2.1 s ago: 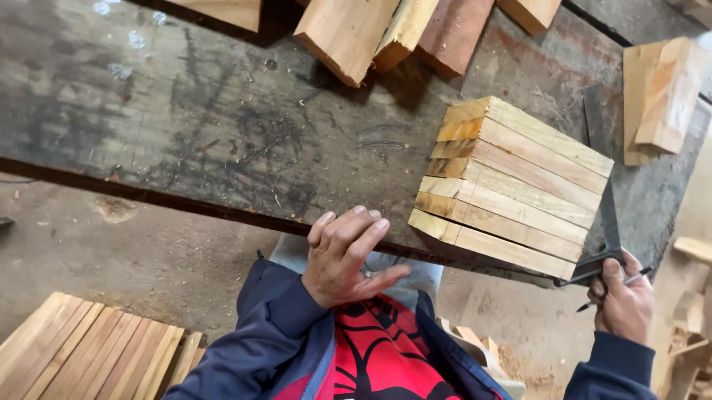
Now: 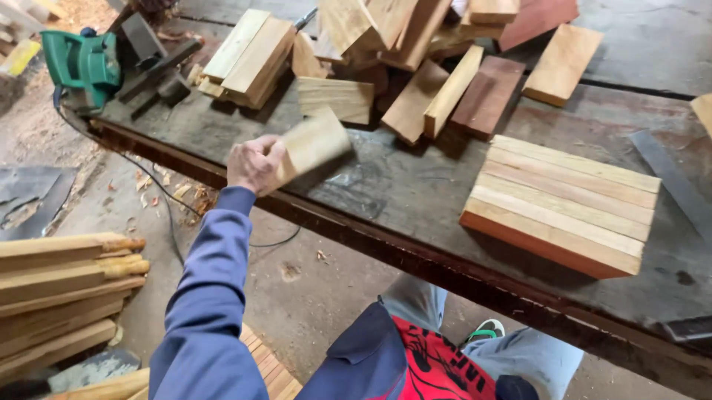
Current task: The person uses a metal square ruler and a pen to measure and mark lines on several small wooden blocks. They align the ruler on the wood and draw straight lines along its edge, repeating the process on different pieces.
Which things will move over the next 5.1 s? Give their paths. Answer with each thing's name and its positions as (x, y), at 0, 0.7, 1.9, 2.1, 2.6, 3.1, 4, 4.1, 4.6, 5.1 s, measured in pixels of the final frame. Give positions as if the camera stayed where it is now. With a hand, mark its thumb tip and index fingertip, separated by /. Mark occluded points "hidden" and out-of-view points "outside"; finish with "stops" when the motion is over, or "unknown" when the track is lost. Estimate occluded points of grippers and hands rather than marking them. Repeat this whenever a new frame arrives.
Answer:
metal try square with black handle: (684, 200) outside outside outside outside outside (648, 100) (683, 77) (496, 138) (483, 132)
pen with black tip: hidden outside outside outside hidden hidden outside outside (518, 215) (526, 216)
pale yellow wooden block: (306, 148) (304, 174) stops
golden-brown wooden block: (550, 242) (550, 242) (631, 204) (636, 213) (568, 272) (591, 214) (627, 150) (635, 128) (462, 190) (457, 180)
stack of light wooden blocks: (565, 194) (565, 194) (606, 143) (586, 150) stops
left hand: (282, 142)/(281, 143) (496, 277)/(506, 200) (577, 219)/(633, 188) (598, 204)/(620, 189) (544, 265)/(554, 241) (636, 312)/(648, 251) (556, 105)/(556, 106) (583, 85)/(581, 87) (435, 138)/(438, 140) (456, 160)/(455, 158)
right hand: (711, 276)/(688, 257) outside outside outside outside outside (692, 194)/(708, 141) (704, 189)/outside (502, 222)/(508, 181) (500, 207)/(509, 197)

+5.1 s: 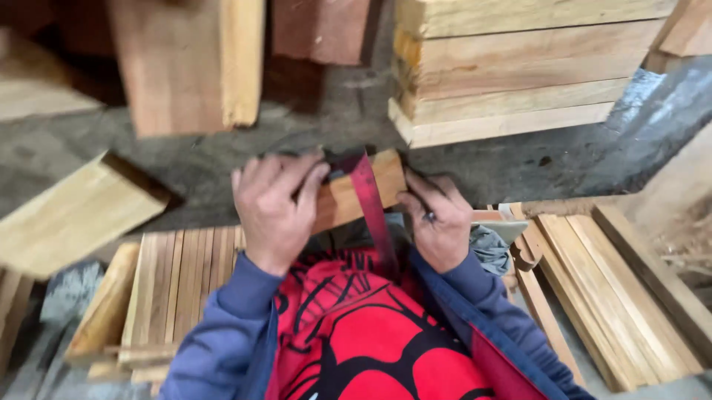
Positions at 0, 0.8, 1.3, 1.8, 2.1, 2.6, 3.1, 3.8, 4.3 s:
metal try square with black handle: (366, 194) (387, 175) (390, 170) (392, 169) (393, 169) (391, 174) (390, 176) (384, 178) (386, 182)
pen with black tip: (428, 217) (433, 206) (434, 206) (434, 207) (433, 207) (433, 209) (441, 208) (421, 203) (431, 237)
golden-brown wooden block: (339, 198) (354, 184) (357, 181) (357, 180) (358, 180) (356, 183) (357, 182) (347, 190) (351, 193)
left hand: (325, 166)/(321, 158) (344, 160)/(348, 151) (350, 157)/(352, 148) (349, 156)/(354, 145) (353, 155)/(354, 146) (348, 159)/(349, 153) (351, 162)/(348, 154) stops
right hand: (397, 192)/(404, 171) (405, 184)/(407, 172) (406, 184)/(409, 171) (407, 184)/(410, 172) (407, 185)/(410, 173) (408, 188)/(409, 174) (408, 190)/(424, 168) (404, 199)/(413, 188) (419, 233)/(418, 223)

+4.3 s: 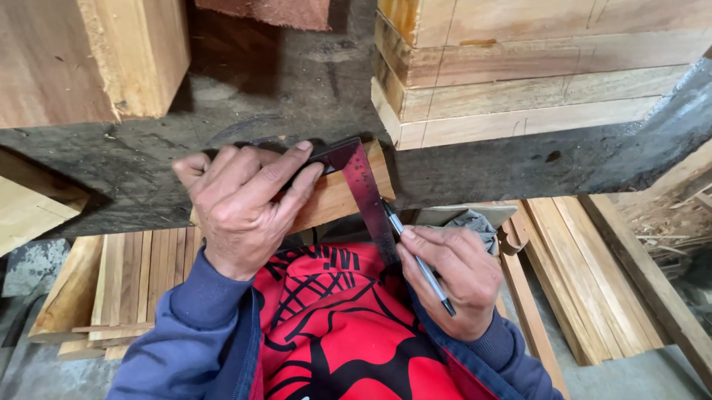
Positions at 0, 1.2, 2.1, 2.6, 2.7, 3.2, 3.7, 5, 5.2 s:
metal try square with black handle: (364, 183) (473, 361) outside outside outside outside outside (684, 108) (682, 105)
pen with black tip: (417, 256) outside outside outside outside (634, 210) (661, 279) (647, 197) (648, 195)
golden-brown wooden block: (317, 197) (324, 257) (675, 290) (523, 53) (518, 60) outside (670, 133) (703, 100) (700, 95)
left hand: (315, 157)/(308, 148) (456, 387)/(470, 360) outside/(520, 280) (436, 127)/(365, 135) (435, 132)/(366, 151) (640, 270)/outside (602, 161)/outside (606, 171)/(700, 120) (605, 170)/(698, 119)
right hand: (402, 248)/(402, 238) outside/(448, 334) outside outside outside (624, 208)/(619, 189) (689, 245)/(675, 245) (668, 175)/(633, 141) (665, 172)/(631, 141)

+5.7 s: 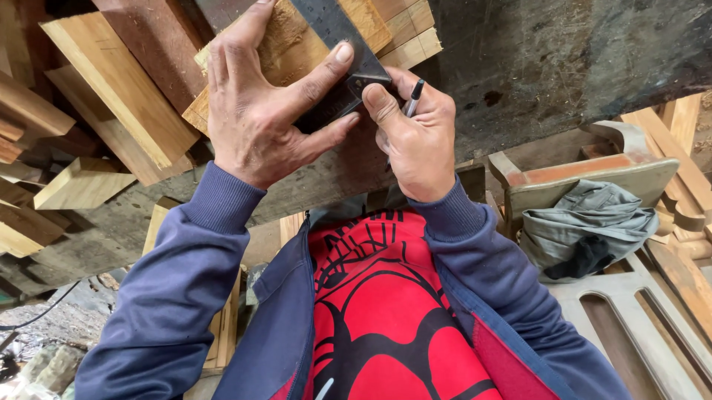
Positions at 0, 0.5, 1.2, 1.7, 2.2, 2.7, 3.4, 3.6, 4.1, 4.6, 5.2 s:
metal try square with black handle: (344, 44) (343, 45) (293, 7) (300, 13) (309, 28) outside outside (627, 307) (348, 154) (365, 164) (372, 153)
pen with black tip: (411, 107) (411, 110) (340, 17) (336, 78) (393, 135) (429, 172) outside outside (448, 199) (452, 124) (441, 114)
golden-brown wooden block: (288, 50) (288, 51) (247, 90) (250, 92) (250, 96) (240, 101) (277, 122) (288, 131) (248, 193) (316, 129) (314, 124)
left hand: (359, 104)/(344, 48) (356, 103)/(343, 50) (334, 115)/(322, 62) (336, 123)/(324, 61) (335, 118)/(326, 62) (332, 157)/(179, 15) (255, 156)/(258, 129) (267, 169)/(250, 112) (203, 123)/(230, 138) (289, 105)/(282, 93) (297, 98)/(290, 81)
right hand: (370, 88)/(362, 74) (372, 92)/(361, 78) (328, 7)/outside (325, 77)/(309, 67) (380, 86)/(369, 79) (403, 97)/(406, 86) outside (648, 335)/(653, 296) (369, 193)/(372, 191) (405, 113)/(400, 51) (397, 96)/(386, 55)

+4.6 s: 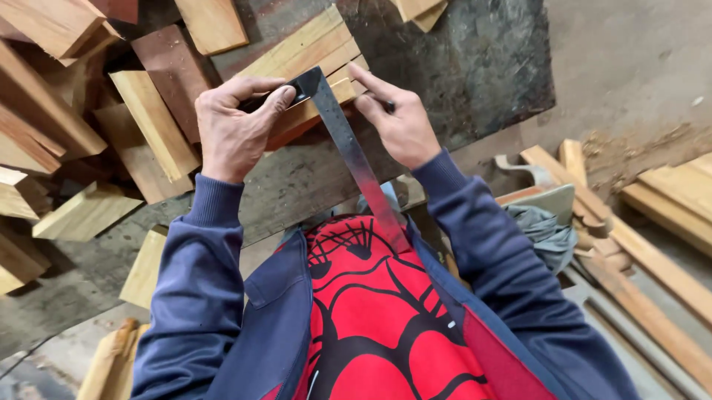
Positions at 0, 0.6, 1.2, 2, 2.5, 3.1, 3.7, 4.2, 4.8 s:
metal try square with black handle: (337, 128) (341, 124) (342, 126) (345, 127) (346, 125) (341, 124) (340, 123) (340, 120) (295, 51)
pen with black tip: (386, 106) (379, 101) (379, 101) (379, 101) (379, 101) (443, 80) (390, 132) (379, 103) (513, 195)
golden-brown wooden block: (306, 109) (304, 107) (303, 109) (305, 107) (305, 107) (303, 112) (303, 112) (301, 111) (289, 124)
left hand: (292, 89)/(287, 85) (296, 86)/(291, 80) (295, 88)/(295, 83) (299, 85)/(299, 80) (299, 86)/(299, 81) (295, 87)/(294, 83) (295, 88)/(294, 84) (297, 86)/(295, 83) (208, 65)/(212, 52)
right hand: (358, 99)/(352, 67) (352, 90)/(344, 69) (351, 93)/(345, 76) (349, 91)/(342, 95) (351, 91)/(343, 92) (469, 68)/(440, 86) (384, 127)/(376, 124) (349, 89)/(342, 73) (440, 131)/(406, 145)

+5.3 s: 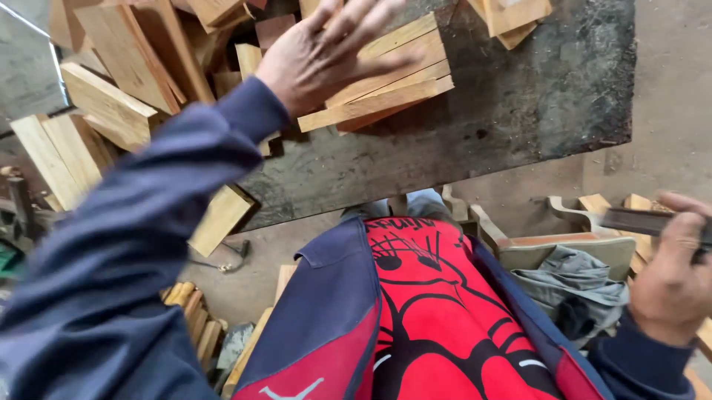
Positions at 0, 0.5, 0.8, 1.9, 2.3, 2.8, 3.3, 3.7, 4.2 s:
metal try square with black handle: (667, 226) outside (621, 93) (381, 20) (382, 21) (385, 23) (385, 22) (376, 4) (376, 3)
pen with black tip: (606, 169) (616, 181) (620, 186) (439, 87) (442, 72) (442, 71) (443, 70) (470, 43) (439, 38)
golden-brown wooden block: (369, 106) (398, 87) (387, 76) (341, 60) (346, 56) (346, 53) (347, 51) stops
left hand: (347, 43)/(421, 52) (391, 99)/(364, 85) (380, 98)/(357, 94) (373, 71)/(383, 47) (379, 70)/(389, 39) (384, 67)/(389, 36) (383, 64)/(389, 35) (381, 58)/(388, 33) (379, 54)/(390, 30)
right hand: (698, 215)/(662, 202) outside (607, 150)/(617, 149) (410, 80)/(411, 81) (409, 77)/(414, 82) (410, 76)/(411, 80) (411, 75)/(412, 80) (445, 28)/(432, 51) (422, 44)/(423, 31)

